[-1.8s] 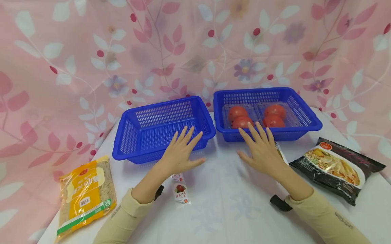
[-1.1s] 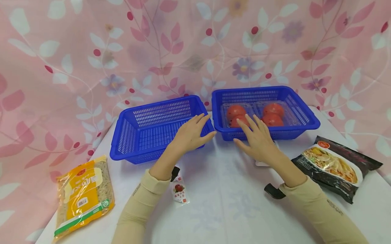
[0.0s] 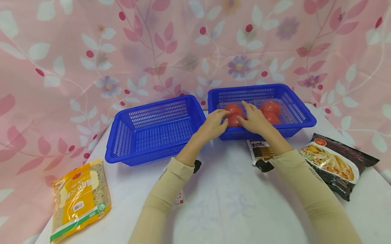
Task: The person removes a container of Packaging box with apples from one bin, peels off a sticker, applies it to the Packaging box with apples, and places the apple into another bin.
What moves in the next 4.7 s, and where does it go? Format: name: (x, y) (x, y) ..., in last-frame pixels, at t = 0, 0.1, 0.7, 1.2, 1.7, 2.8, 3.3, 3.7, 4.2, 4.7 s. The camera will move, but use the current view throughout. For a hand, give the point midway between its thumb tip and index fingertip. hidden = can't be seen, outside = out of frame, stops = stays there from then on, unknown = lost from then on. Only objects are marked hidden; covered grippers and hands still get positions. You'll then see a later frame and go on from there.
clear plastic box of red apples: (233, 114) (233, 114) (233, 113) (234, 113) (234, 112) (236, 109) (234, 103) (231, 100) (227, 103) (223, 114)
left hand: (229, 116) (230, 115) (235, 115) (231, 112) (232, 113) (236, 107) (235, 101) (232, 100) (227, 108) (221, 123)
right hand: (240, 109) (241, 109) (242, 108) (240, 109) (239, 109) (241, 103) (241, 97) (239, 94) (236, 98) (233, 115)

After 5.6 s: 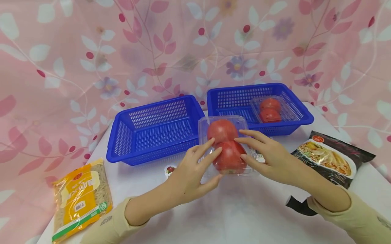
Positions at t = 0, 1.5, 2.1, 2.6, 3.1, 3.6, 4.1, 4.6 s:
clear plastic box of red apples: (225, 144) (218, 173) stops
white sticker with red fruit picture: (170, 171) (170, 171) (170, 171) (170, 171) (170, 171) (174, 174) (175, 171) (184, 165)
sticker backing strip with fruit label: (170, 176) (170, 176) (170, 176) (170, 176) (170, 176) (179, 184) (181, 180) (187, 175)
left hand: (220, 164) (211, 192) (205, 189) (182, 179) (177, 176) (176, 180) (177, 172) (185, 166)
right hand: (237, 150) (228, 177) (230, 172) (229, 173) (228, 177) (227, 182) (226, 184) (215, 180)

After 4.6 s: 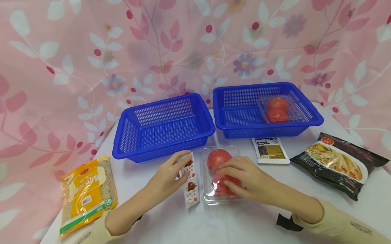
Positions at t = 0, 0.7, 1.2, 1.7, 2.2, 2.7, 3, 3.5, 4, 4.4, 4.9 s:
white sticker with red fruit picture: (188, 165) (208, 170) (215, 171) (214, 170) (221, 174) (228, 179) (233, 182) (223, 166) stops
sticker backing strip with fruit label: (191, 181) (208, 181) (212, 180) (212, 180) (209, 176) (204, 172) (196, 168) (185, 183) (184, 181) (188, 181) (188, 181)
left hand: (189, 165) (209, 177) (212, 177) (212, 178) (213, 180) (202, 180) (199, 180) (186, 176) (177, 174) (184, 174) (213, 175)
right hand: (220, 180) (214, 174) (216, 173) (217, 175) (214, 184) (216, 186) (219, 180) (228, 162) stops

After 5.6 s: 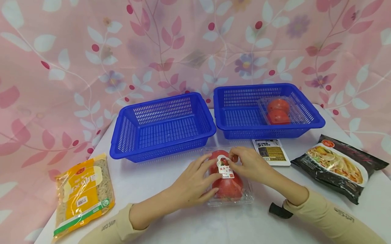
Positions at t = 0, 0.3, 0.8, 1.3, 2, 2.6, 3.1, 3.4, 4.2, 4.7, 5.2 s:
clear plastic box of red apples: (227, 176) (227, 176) (227, 176) (227, 177) (225, 178) (222, 173) (218, 159) (213, 152) (186, 129) (164, 119) (154, 121)
white sticker with red fruit picture: (225, 167) (225, 167) (224, 167) (225, 167) (224, 168) (220, 163) (217, 149) (213, 143) (185, 119) (162, 109) (153, 114)
left hand: (219, 184) (219, 186) (220, 187) (222, 184) (224, 183) (220, 179) (215, 166) (211, 159) (184, 130) (160, 115) (147, 116)
right hand: (229, 163) (225, 161) (227, 164) (229, 168) (223, 172) (222, 167) (220, 155) (216, 149) (188, 126) (165, 114) (154, 119)

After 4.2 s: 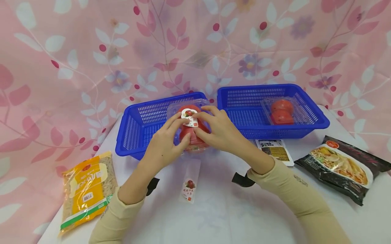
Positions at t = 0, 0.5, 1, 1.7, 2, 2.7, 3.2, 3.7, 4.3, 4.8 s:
clear plastic box of red apples: (191, 126) (169, 117) (159, 119) (155, 129) (154, 131) (153, 131) (157, 132) stops
white sticker with red fruit picture: (189, 118) (166, 108) (157, 113) (154, 123) (153, 126) stops
left hand: (188, 128) (164, 114) (152, 115) (146, 122) (145, 124) (143, 128) (160, 117) (184, 112) (214, 107) (240, 102)
right hand: (192, 124) (169, 113) (158, 118) (157, 129) (155, 134) (156, 133) (174, 122) (194, 114) (225, 111) (253, 106)

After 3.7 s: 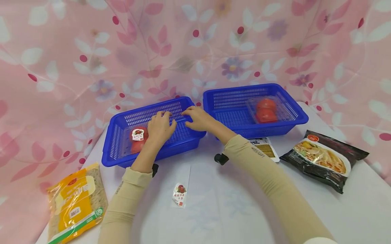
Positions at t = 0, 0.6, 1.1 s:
left hand: (171, 118) (200, 111) (225, 104)
right hand: (182, 119) (211, 114) (238, 107)

